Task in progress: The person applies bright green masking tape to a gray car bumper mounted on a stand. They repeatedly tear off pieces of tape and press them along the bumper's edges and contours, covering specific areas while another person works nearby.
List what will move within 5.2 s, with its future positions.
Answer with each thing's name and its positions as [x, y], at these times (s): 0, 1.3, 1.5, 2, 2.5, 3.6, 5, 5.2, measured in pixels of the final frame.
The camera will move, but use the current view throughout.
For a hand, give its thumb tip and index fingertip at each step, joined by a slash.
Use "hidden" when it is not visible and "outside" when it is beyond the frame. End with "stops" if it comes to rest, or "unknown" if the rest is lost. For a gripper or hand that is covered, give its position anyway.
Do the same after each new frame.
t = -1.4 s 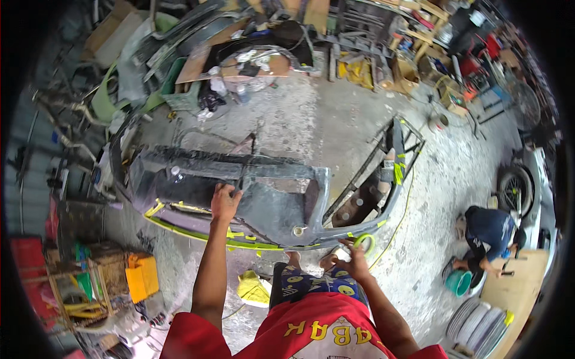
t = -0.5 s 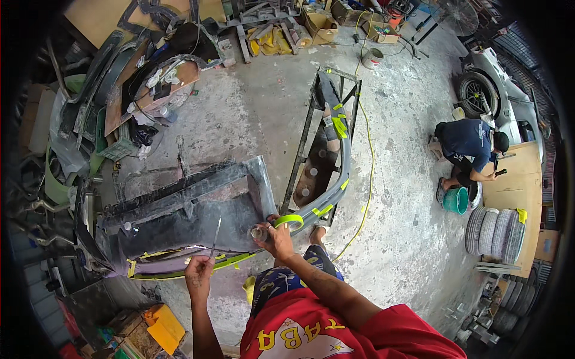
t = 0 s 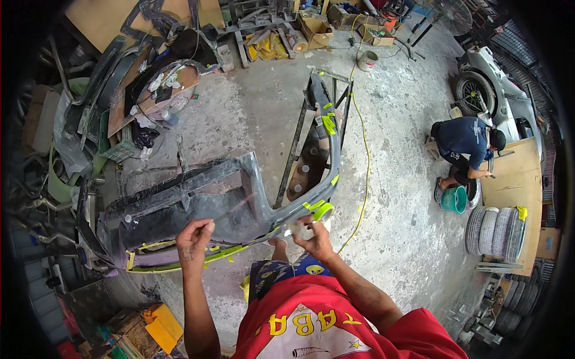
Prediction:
bright green masking tape roll: [323, 212] [410, 196] [416, 196] [421, 200] [418, 202] [317, 262] [123, 275] [124, 279]
thin metal blade: [228, 214] [407, 238] [414, 241] [416, 246] [417, 251] [258, 330] [116, 318] [108, 313]
small clear plastic cup: [302, 231] [395, 218] [401, 219] [404, 226] [402, 228] [297, 295] [124, 297] [122, 296]
left hand: [208, 225]/[209, 223] [403, 257]/[410, 245] [406, 262]/[414, 250] [407, 269]/[416, 257] [408, 272]/[415, 262] [244, 345]/[248, 339] [117, 330]/[117, 326] [108, 324]/[108, 320]
right hand: [294, 238]/[300, 223] [383, 225]/[392, 211] [387, 226]/[396, 212] [392, 230]/[402, 215] [390, 233]/[399, 219] [310, 291]/[307, 281] [135, 301]/[127, 291] [132, 300]/[125, 291]

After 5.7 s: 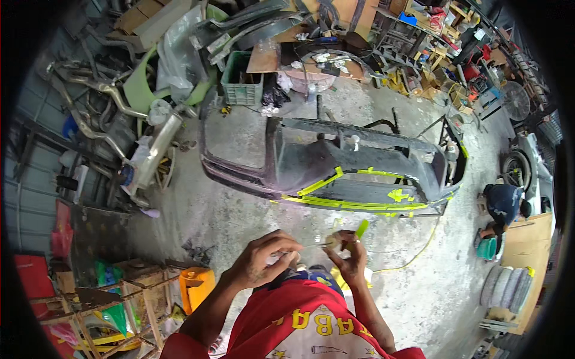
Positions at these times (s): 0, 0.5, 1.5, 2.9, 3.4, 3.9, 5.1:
bright green masking tape roll: [361, 230] [370, 288] [201, 201] [190, 142] [173, 132] [167, 124] [166, 207]
thin metal blade: [314, 246] [290, 276] [127, 187] [171, 82] [165, 81] [157, 91] [176, 111]
small clear plastic cup: [333, 242] [343, 289] [186, 211] [182, 144] [167, 138] [162, 131] [161, 189]
left hand: [290, 257]/[299, 249] [260, 272]/[267, 270] [109, 191]/[112, 190] [166, 77]/[170, 81] [157, 79]/[162, 81] [149, 87]/[153, 89] [175, 95]/[177, 102]
right hand: [325, 250]/[337, 239] [338, 295]/[349, 288] [182, 220]/[188, 213] [177, 146]/[186, 143] [163, 143]/[170, 136] [158, 136]/[164, 127] [157, 186]/[164, 190]

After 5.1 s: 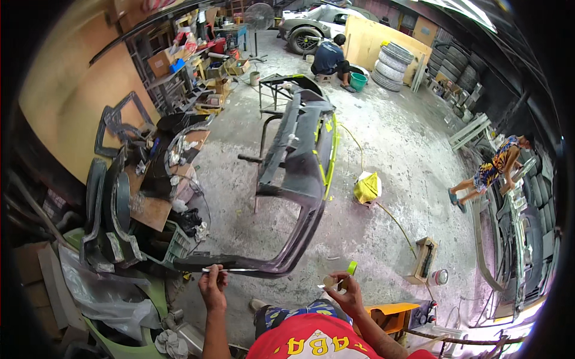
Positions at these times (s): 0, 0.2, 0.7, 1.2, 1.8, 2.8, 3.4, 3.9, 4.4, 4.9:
bright green masking tape roll: [351, 268] [381, 256] [420, 221] [422, 169] [408, 120] [403, 110] [403, 108] stops
thin metal blade: [234, 269] [292, 251] [410, 219] [409, 162] [408, 117] [403, 105] [402, 109] [400, 105] stops
small clear plastic cup: [330, 282] [361, 268] [403, 229] [408, 174] [401, 128] [396, 117] stops
left hand: [212, 266]/[220, 268] [271, 246]/[275, 249] [405, 225]/[408, 220] [408, 167]/[412, 160] [408, 121]/[409, 117] [405, 112]/[406, 107] [404, 115]/[403, 109] [403, 113]/[402, 106] [400, 107]/[400, 104] [400, 104]/[399, 102]
right hand: [325, 289]/[332, 277] [356, 276]/[363, 264] [400, 237]/[407, 227] [406, 179]/[412, 173] [400, 133]/[403, 125] [395, 123]/[397, 114] stops

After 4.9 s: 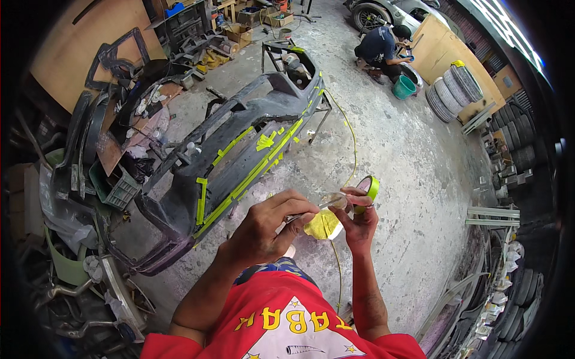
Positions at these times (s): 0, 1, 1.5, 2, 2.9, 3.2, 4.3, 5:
thin metal blade: [319, 207] [314, 207] [316, 212] [316, 218] [308, 215] [307, 215] [309, 212] [301, 213]
left hand: [309, 218]/[313, 210] [302, 213]/[307, 207] [309, 224]/[313, 217] [299, 241]/[309, 231] [288, 239]/[296, 229] [290, 240]/[298, 230] [292, 243]/[299, 229] [284, 235]/[289, 223]

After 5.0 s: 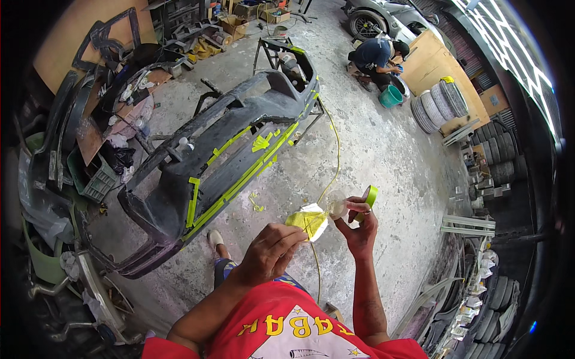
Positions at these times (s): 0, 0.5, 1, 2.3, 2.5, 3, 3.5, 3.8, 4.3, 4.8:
bright green masking tape roll: [368, 199] [361, 195] [356, 193] [349, 188] [347, 185] [347, 184] [347, 183] [347, 184] [339, 191] [337, 192]
thin metal blade: [316, 225] [310, 221] [306, 219] [296, 204] [292, 198] [284, 188] [289, 195] [285, 192] [291, 196] [297, 202]
small clear plastic cup: [337, 208] [334, 208] [333, 208] [330, 204] [328, 199] [330, 199] [328, 198] [329, 199] [317, 204] [314, 206]
left hand: [297, 246]/[304, 236] [288, 241]/[295, 234] [281, 238]/[290, 231] [269, 223]/[276, 217] [266, 219]/[272, 211] [258, 211]/[264, 203] [264, 216]/[270, 208] [258, 214]/[265, 205] [269, 210]/[272, 203] [285, 227]/[290, 219]
right hand: [333, 219]/[346, 206] [332, 217]/[343, 204] [331, 218]/[339, 203] [329, 214]/[335, 199] [326, 210]/[332, 195] [328, 209]/[333, 194] [327, 207]/[331, 191] [327, 210]/[332, 194] [314, 216]/[323, 202] [310, 216]/[321, 204]

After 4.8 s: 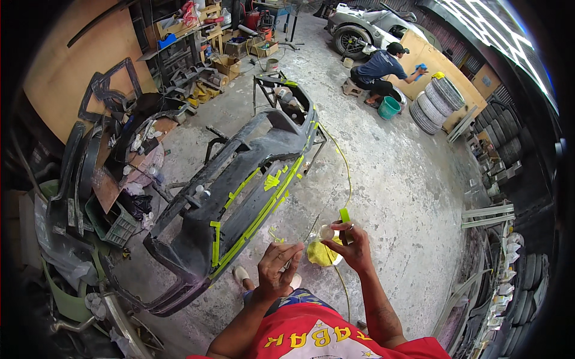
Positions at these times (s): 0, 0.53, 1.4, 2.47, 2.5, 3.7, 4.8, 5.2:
bright green masking tape roll: [345, 218] [348, 220] [348, 222] [356, 237] [356, 237] [334, 210] [297, 139] hidden
thin metal blade: [308, 233] [304, 234] [312, 235] [328, 243] [327, 243] [250, 210] [252, 183] hidden
small clear plastic cup: [326, 233] [331, 234] [332, 237] [340, 250] [341, 250] [321, 221] [287, 150] hidden
left hand: [301, 257]/[304, 249] [285, 252]/[287, 244] [298, 262]/[301, 252] [296, 252]/[302, 247] [296, 254]/[303, 248] [224, 219]/[231, 216] [218, 187]/[222, 180] [228, 209]/[230, 204]
right hand: [324, 244]/[332, 231] [328, 244]/[336, 230] [331, 245]/[338, 232] [337, 260]/[345, 244] [337, 260]/[345, 245] [319, 231]/[325, 219] [292, 156]/[290, 148] [280, 134]/[276, 125]

